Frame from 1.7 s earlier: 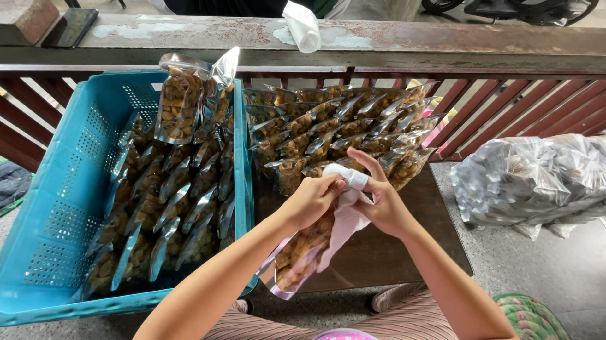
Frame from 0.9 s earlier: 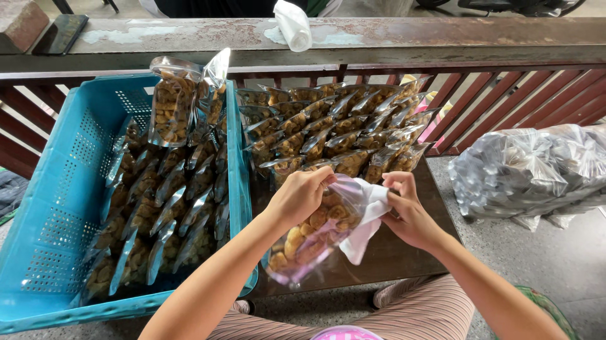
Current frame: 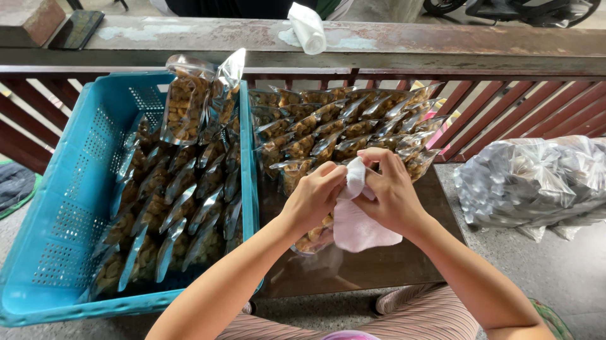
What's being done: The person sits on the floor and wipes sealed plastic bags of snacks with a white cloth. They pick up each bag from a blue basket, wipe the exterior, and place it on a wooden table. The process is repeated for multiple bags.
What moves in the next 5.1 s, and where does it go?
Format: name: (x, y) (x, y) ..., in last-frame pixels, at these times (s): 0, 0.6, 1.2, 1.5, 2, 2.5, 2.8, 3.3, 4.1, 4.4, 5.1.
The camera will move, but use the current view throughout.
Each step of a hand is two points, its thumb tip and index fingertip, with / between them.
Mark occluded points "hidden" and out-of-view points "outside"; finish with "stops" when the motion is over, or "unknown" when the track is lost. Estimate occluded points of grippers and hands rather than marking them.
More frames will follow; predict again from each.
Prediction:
clear and silver snack pouch: (317, 229) (332, 215) (330, 225) (349, 205) (339, 219) (340, 206) (326, 192) (313, 179) (304, 176) (308, 177) (339, 154)
white cloth: (360, 217) (367, 217) (378, 214) (374, 210) (354, 179) (361, 171) (339, 184) (326, 194) (331, 216) (327, 236) (335, 214)
left hand: (344, 183)/(345, 176) (335, 177)/(341, 172) (329, 163)/(326, 170) (355, 180)/(333, 143) (337, 166)/(351, 167) (336, 173)/(323, 157) (323, 168)/(333, 155) (312, 174)/(310, 150) (270, 144)/(299, 138) (259, 141)/(304, 143) (319, 147)/(338, 150)
right hand: (354, 197)/(357, 177) (372, 215)/(379, 195) (379, 199)/(374, 199) (391, 186)/(385, 191) (350, 200)/(351, 177) (358, 173)/(345, 169) (322, 205)/(342, 166) (310, 207)/(321, 179) (309, 236)/(327, 202) (358, 214)/(328, 203) (339, 237)/(331, 218)

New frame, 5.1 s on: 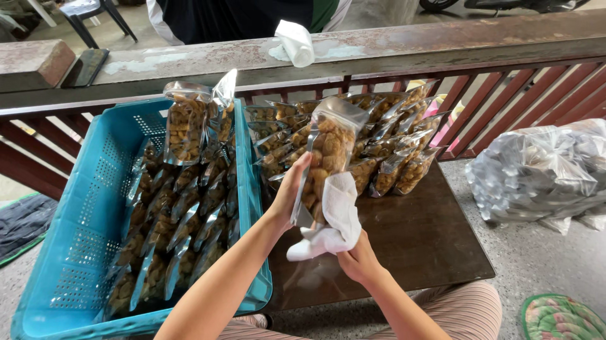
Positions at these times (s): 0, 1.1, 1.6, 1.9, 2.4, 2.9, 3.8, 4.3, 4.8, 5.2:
clear and silver snack pouch: (327, 161) (322, 178) (322, 209) (307, 208) (294, 198) (272, 203) stops
white cloth: (333, 219) (351, 242) (342, 250) (337, 247) (337, 247) (336, 227) (282, 164) (274, 159) (288, 187) (384, 239)
clear and silver snack pouch: (222, 111) (222, 111) (222, 111) (222, 111) (222, 111) (222, 111) (222, 111) (207, 108) (261, 145) (320, 222)
left hand: (305, 156)/(327, 157) (310, 161)/(323, 152) (311, 203)/(321, 186) (301, 218)/(290, 211) (301, 213)/(285, 189) (334, 203)/(343, 194) (234, 136)/(214, 121) (227, 133)/(209, 114) (283, 154)/(271, 132) (321, 171)/(325, 170)
right hand: (336, 242)/(326, 223) (382, 231)/(374, 215) (327, 224)/(331, 220) (307, 218)/(308, 206) (300, 215)/(305, 203) (349, 205)/(350, 208) (274, 101)/(265, 92) (221, 98)/(214, 93) (294, 135)/(284, 133) (375, 196)/(386, 181)

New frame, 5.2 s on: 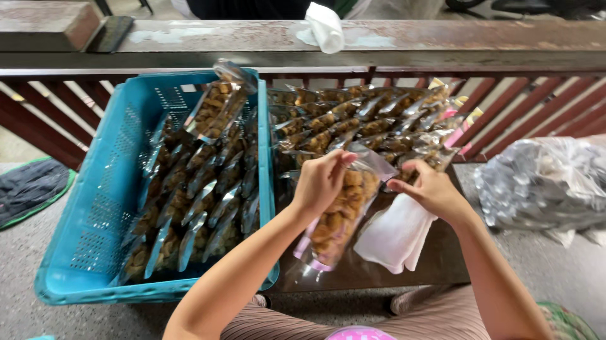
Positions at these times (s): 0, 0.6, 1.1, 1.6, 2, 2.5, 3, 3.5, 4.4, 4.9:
white cloth: (396, 231) (397, 201) (376, 226) (368, 236) (371, 231) (350, 233) (359, 218) (346, 214) (358, 209) (356, 207)
clear and silver snack pouch: (341, 208) (339, 224) (334, 217) (330, 224) (326, 226) (315, 225) (319, 228) (316, 219) (330, 205) (321, 229)
left hand: (349, 157)/(352, 156) (365, 173)/(367, 168) (350, 162)/(349, 152) (361, 175)/(352, 174) (356, 185)/(352, 178) (345, 177)/(342, 169) (347, 166)/(352, 163) (348, 168)/(351, 170) (347, 166)/(351, 160) (349, 188)/(353, 177)
right hand: (394, 187)/(405, 174) (427, 228)/(426, 168) (388, 206)/(383, 192) (378, 204)/(379, 191) (370, 214)/(372, 197) (351, 226)/(352, 185) (369, 188)/(367, 186) (351, 193)/(367, 185) (376, 190)/(379, 187) (357, 190)/(357, 170)

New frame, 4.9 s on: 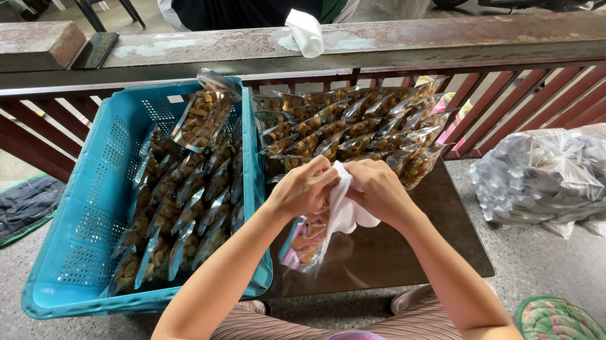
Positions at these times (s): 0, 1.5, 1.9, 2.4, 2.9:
white cloth: (345, 206) (316, 257) (351, 196) (339, 177) (331, 184)
clear and silver snack pouch: (311, 229) (335, 193) (325, 189) (323, 183) (317, 171)
left hand: (335, 186)/(338, 176) (313, 140)/(292, 125) (320, 150)/(335, 163) (320, 155)/(321, 139) (312, 151)/(323, 150)
right hand: (343, 188)/(342, 169) (359, 200)/(337, 183) (330, 225)/(335, 184) (344, 160)/(330, 149) (321, 164)/(350, 127)

